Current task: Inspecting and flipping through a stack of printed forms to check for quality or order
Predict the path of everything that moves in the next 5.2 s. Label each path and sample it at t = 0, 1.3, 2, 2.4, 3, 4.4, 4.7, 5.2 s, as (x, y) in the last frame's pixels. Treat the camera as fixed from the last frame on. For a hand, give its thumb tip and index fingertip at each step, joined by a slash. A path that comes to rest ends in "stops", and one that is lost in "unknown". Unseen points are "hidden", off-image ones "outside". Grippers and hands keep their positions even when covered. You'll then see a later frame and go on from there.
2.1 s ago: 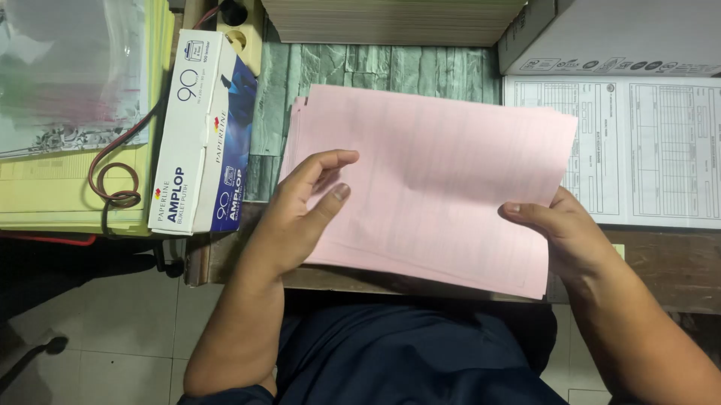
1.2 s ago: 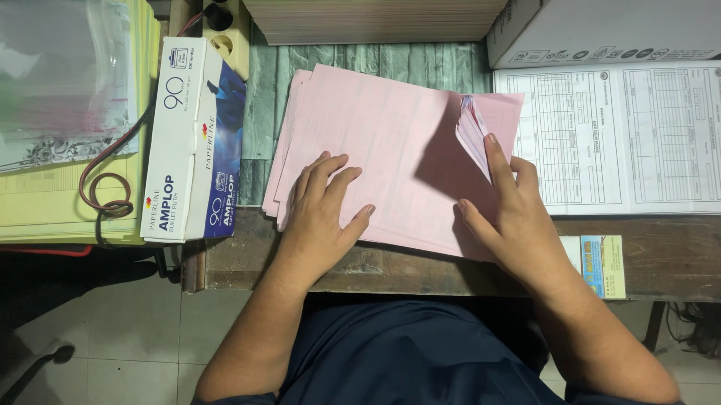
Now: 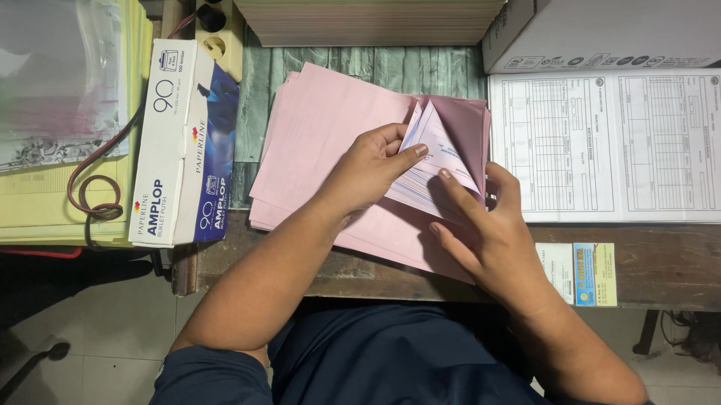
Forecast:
stack of pink printed forms: (372, 171) (358, 162) (372, 164) (371, 163) (365, 159) stops
left hand: (429, 151)/(432, 141) (435, 154)/(425, 148) (434, 151)/(431, 147) (435, 153)/(429, 145) (439, 156)/(421, 131) (431, 157)/(416, 140) stops
right hand: (437, 226)/(442, 170) (446, 172)/(445, 148) (484, 159)/(479, 123) (495, 147)/(469, 118) (441, 171)/(445, 131) (476, 156)/(467, 128) (471, 160)/(466, 132) (473, 162)/(468, 132)

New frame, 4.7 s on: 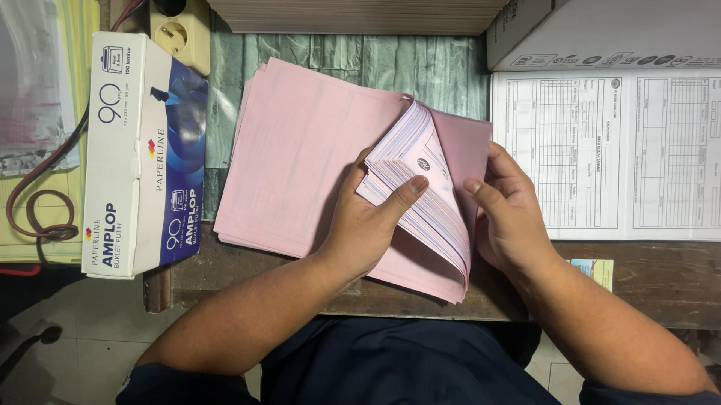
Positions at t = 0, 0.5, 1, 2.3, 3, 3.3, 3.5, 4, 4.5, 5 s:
right hand: (465, 179)/(461, 144) (468, 182)/(463, 144) (478, 174)/(465, 145) (478, 168)/(467, 147) (448, 173)/(461, 148) (478, 173)/(467, 161) (469, 178)/(462, 175) (443, 189)/(443, 170) (440, 192)/(452, 160) (447, 194)/(465, 153)

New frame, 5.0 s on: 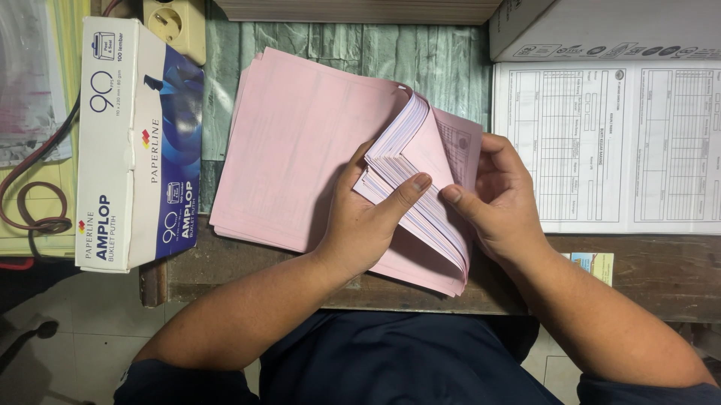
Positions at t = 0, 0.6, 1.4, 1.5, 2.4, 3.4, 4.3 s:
right hand: (448, 186)/(466, 145) (449, 179)/(456, 146) (460, 164)/(463, 142) (471, 160)/(470, 140) (446, 174)/(460, 136) (452, 180)/(458, 135) (474, 166)/(463, 142)

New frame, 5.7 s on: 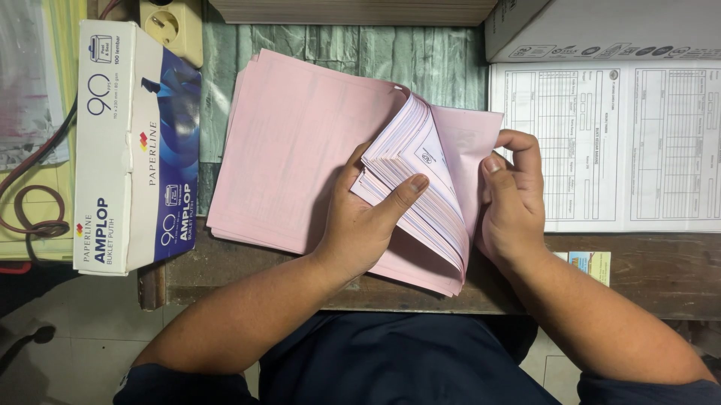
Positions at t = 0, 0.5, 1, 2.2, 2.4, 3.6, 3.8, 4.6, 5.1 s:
right hand: (492, 164)/(492, 148) (485, 154)/(481, 167) (471, 158)/(504, 158) (468, 166)/(493, 141) (472, 163)/(495, 142) (475, 170)/(487, 156) (472, 162)/(490, 157) (462, 169)/(465, 171) (454, 163)/(482, 166)

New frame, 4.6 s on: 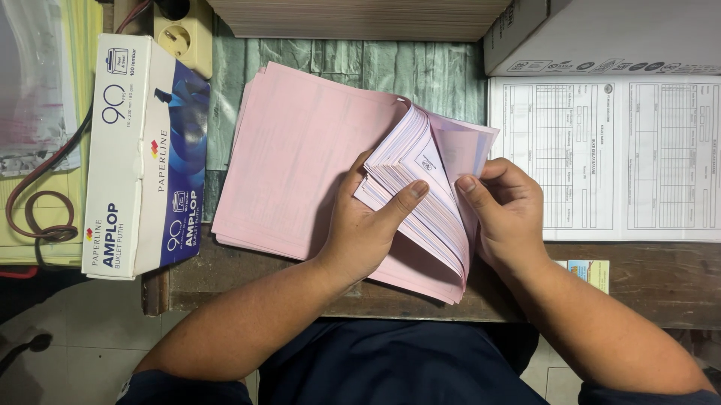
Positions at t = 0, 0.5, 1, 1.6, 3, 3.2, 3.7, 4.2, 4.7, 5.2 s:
stack of pink printed forms: (346, 182) (347, 181) (346, 181) (345, 182) (343, 207) (310, 251) outside (274, 285) (271, 251) (409, 177)
pink sheet with blue band: hidden hidden hidden hidden (436, 207) (430, 209) (543, 190) (643, 228) (599, 281) (599, 281)
left hand: (426, 185)/(410, 158) (422, 185)/(406, 160) (426, 184)/(409, 157) (425, 185)/(408, 157) (376, 211)/(350, 166) (284, 255)/(268, 194) outside/(124, 312) (218, 291)/(192, 234) (39, 325)/(6, 188) (97, 378)/(124, 213)
right hand: (462, 179)/(465, 180) (454, 173)/(482, 176) (450, 177)/(469, 146) (450, 198)/(446, 183) (469, 177)/(522, 117) (489, 174)/(546, 106) (668, 149)/outside (708, 165)/outside (450, 198)/(409, 107) (532, 184)/(557, 163)

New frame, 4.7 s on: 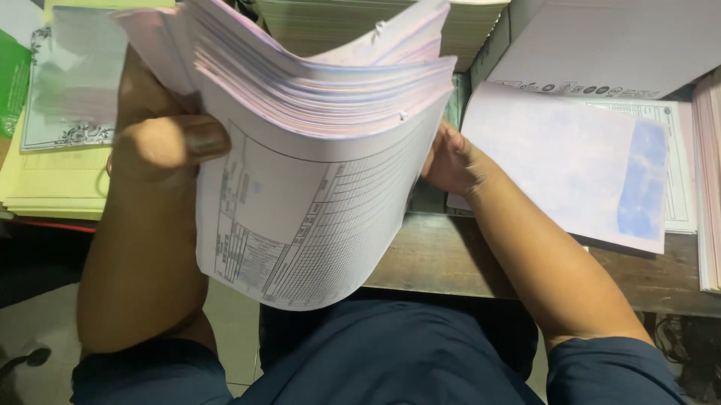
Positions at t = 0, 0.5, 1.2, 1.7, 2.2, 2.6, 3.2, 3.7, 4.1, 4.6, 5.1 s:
stack of pink printed forms: (315, 163) (412, 105) (422, 144) (416, 122) (377, 169) (380, 172) (456, 217) (362, 219) stops
left hand: (204, 133)/(230, 36) (231, 166)/(246, 95) (284, 183)/(257, 113) (289, 161)/(266, 137) (269, 206)/(233, 163) (285, 206)/(263, 181) (364, 201)/(353, 163) (295, 204)/(278, 177) (301, 208)/(285, 178) (299, 200)/(287, 176) (299, 199)/(287, 180)
right hand: (442, 149)/(413, 99) (503, 143)/(519, 124) (512, 157)/(514, 132) (508, 173)/(565, 133) (467, 209)/(485, 184) (462, 217)/(473, 208) (534, 233)/(539, 243) (453, 206)/(455, 188) (657, 178)/(686, 169) (633, 177)/(681, 153) (551, 166)/(553, 111)

